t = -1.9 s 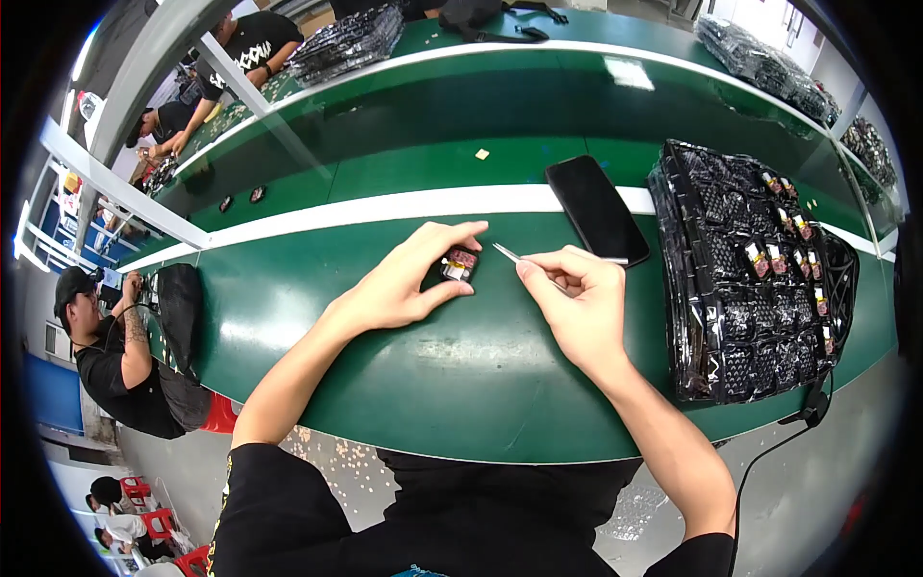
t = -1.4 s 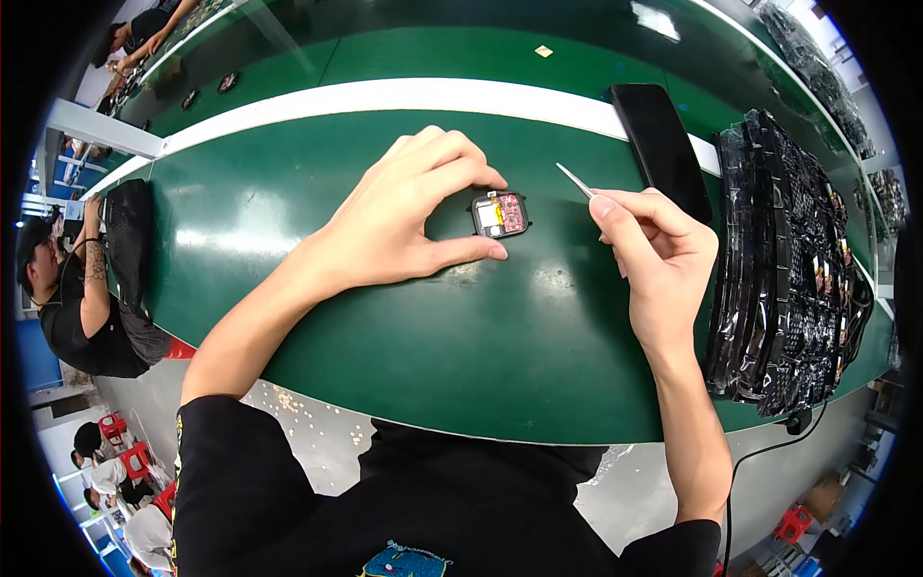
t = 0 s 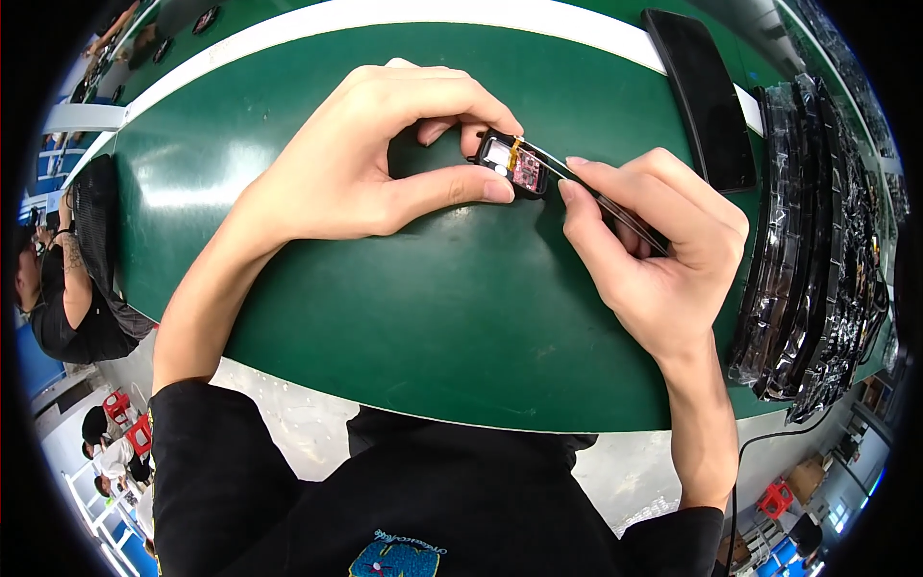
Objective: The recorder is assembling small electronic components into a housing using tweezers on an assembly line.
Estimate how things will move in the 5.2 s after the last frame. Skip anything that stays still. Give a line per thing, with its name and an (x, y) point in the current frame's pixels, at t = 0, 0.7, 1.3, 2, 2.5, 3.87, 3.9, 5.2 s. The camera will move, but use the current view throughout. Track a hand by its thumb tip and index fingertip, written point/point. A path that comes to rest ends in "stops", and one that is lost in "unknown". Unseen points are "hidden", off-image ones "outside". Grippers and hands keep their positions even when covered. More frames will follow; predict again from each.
metal tweezers: (591, 195) (581, 200) (578, 203) (615, 162) (584, 135) (589, 142) (592, 142) (606, 154)
black watch housing with red circuit board: (512, 163) (494, 183) (496, 185) (494, 182) (473, 47) (858, 339) (858, 339) hidden
left hand: (480, 203)/(514, 137) (453, 214)/(499, 154) (460, 218)/(497, 165) (454, 216)/(503, 148) (461, 94)/(476, 27) outside outside (423, 187)/(456, 111)
right hand: (579, 193)/(584, 170) (572, 198)/(566, 187) (570, 201)/(562, 190) (606, 167)/(601, 154) (580, 131)/(574, 121) (580, 143)/(575, 135) (583, 143)/(578, 135) (606, 166)/(602, 153)

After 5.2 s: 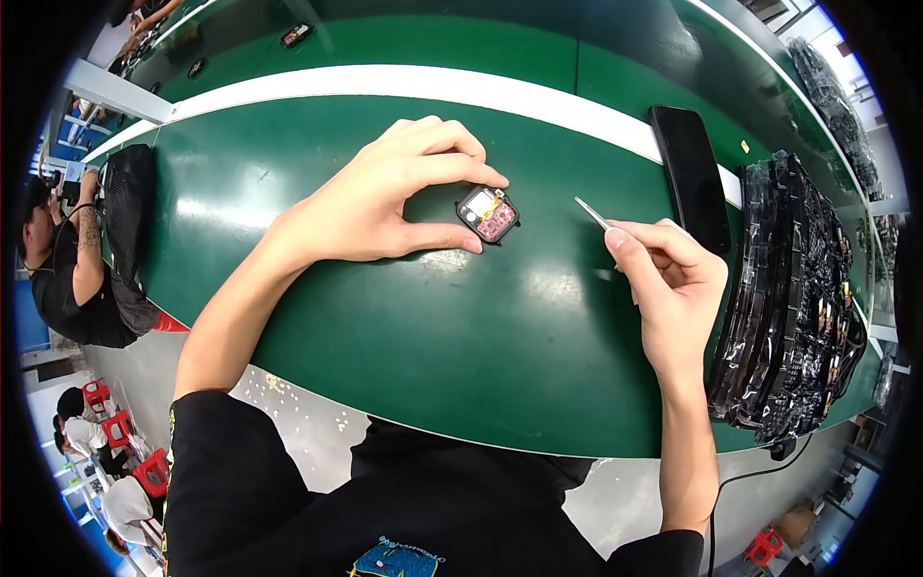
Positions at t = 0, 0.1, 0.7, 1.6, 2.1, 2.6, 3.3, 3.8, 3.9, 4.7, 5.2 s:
metal tweezers: (609, 228) (604, 231) (569, 266) (569, 263) (566, 265) (565, 267) (566, 268) (565, 269) (580, 261) (577, 206) hidden
black watch housing with red circuit board: (487, 213) (488, 213) (507, 246) (510, 240) (497, 245) (499, 247) (500, 246) (494, 248) (495, 246) (672, 124) (810, 408)
left hand: (462, 242)/(497, 185) (460, 246)/(497, 187) (483, 288)/(513, 224) (486, 276)/(510, 215) (469, 281)/(504, 222) (475, 284)/(507, 232) (478, 281)/(511, 228) (469, 282)/(503, 229) (472, 280)/(504, 224) (648, 151)/(620, 74) (800, 420)/(820, 400)
right hand: (609, 238)/(606, 227) (606, 240)/(603, 230) (566, 265)/(563, 259) (561, 257)/(558, 237) (560, 263)/(557, 249) (556, 264)/(554, 250) (560, 266)/(555, 252) (557, 269)/(552, 257) (568, 260)/(567, 252) (578, 212)/(574, 205) (584, 206)/(591, 186)

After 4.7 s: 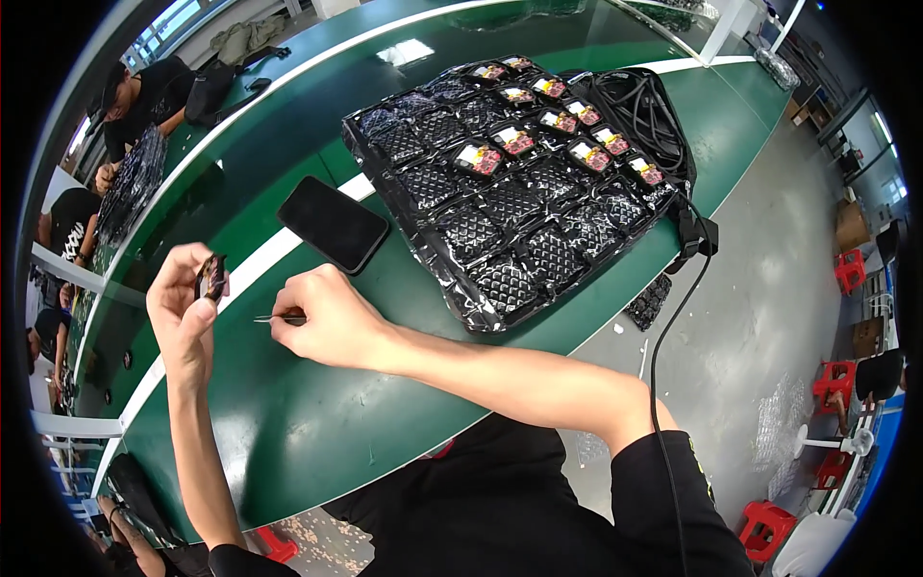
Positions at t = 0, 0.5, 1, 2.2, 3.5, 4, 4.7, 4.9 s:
metal tweezers: (283, 319) hidden hidden (298, 320) (313, 342) (314, 341) (303, 345) (306, 345)
black watch housing with red circuit board: (211, 277) (624, 203) (635, 198) (625, 200) stops
black watch housing with red circuit board: hidden hidden hidden (202, 263) (284, 361) stops
left hand: (210, 303)/(211, 259) (619, 226)/(630, 183) (617, 271)/(654, 208) (208, 270)/(201, 248) (293, 390)/(277, 346) (291, 390)/(273, 343) (283, 397)/(270, 349) (283, 397)/(270, 350)
right hand: (282, 323)/(284, 318) (271, 322)/(271, 306) (284, 330)/(301, 321) (292, 326)/(293, 321) (312, 343)/(309, 340) (315, 343)/(307, 339) (302, 347)/(292, 343) (304, 347)/(296, 344)

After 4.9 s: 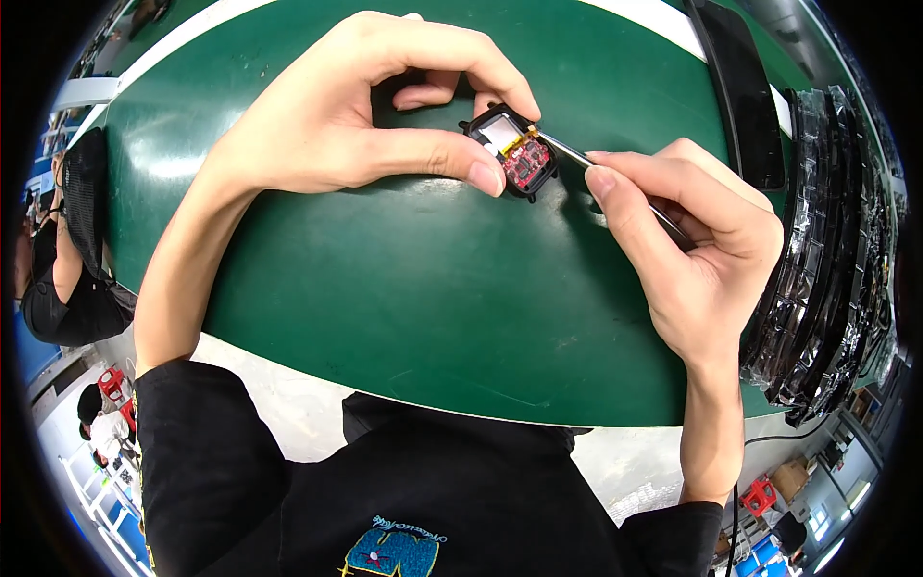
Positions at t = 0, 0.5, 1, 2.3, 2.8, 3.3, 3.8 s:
metal tweezers: (611, 180) (604, 182) (599, 191) (609, 104) (606, 113) (605, 119) (618, 120)
black watch housing with red circuit board: (512, 150) (509, 153) (509, 158) (755, 53) (869, 158) (865, 159) (865, 166)
left hand: (465, 198)/(519, 111) (475, 200)/(523, 123) (482, 209)/(526, 134) (759, 120)/(742, 18) (872, 183)/(869, 150) (869, 190)/(865, 140) unknown
right hand: (602, 178)/(594, 160) (595, 181)/(588, 161) (589, 187)/(586, 171) (609, 121)/(603, 112) (611, 118)/(599, 119) (606, 128)/(595, 124) (607, 117)/(604, 106)

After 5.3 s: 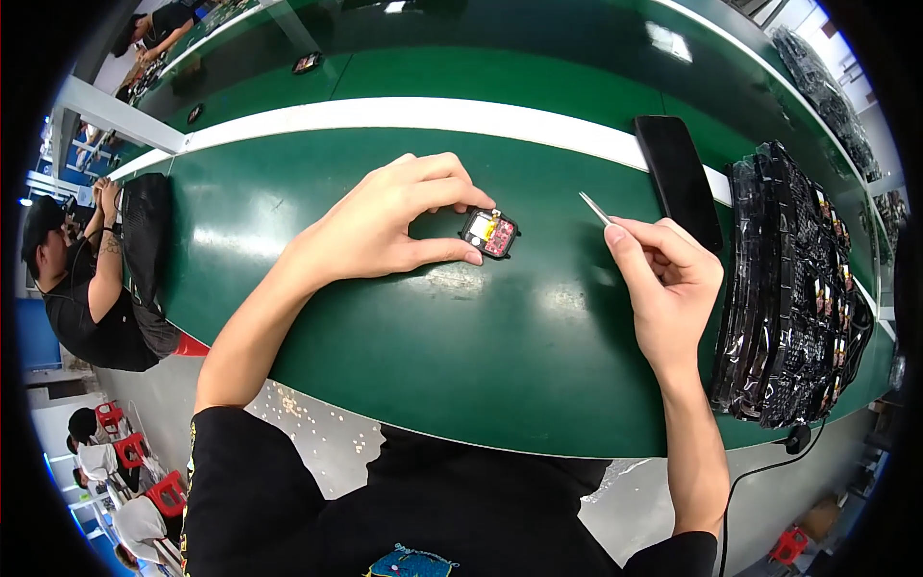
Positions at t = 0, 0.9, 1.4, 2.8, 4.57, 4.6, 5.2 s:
metal tweezers: (613, 228) (563, 277) (566, 273) (560, 277) stops
black watch housing with red circuit board: (490, 232) (505, 264) (506, 257) (499, 264) stops
left hand: (466, 267)/(487, 207) (482, 298)/(515, 241) (479, 286)/(508, 231) (467, 293)/(501, 242) (467, 291)/(498, 244) (467, 292)/(498, 244) (456, 291)/(500, 238)
right hand: (610, 232)/(610, 222) (560, 279)/(557, 269) (561, 276)/(557, 256) (554, 278)/(550, 267) stops

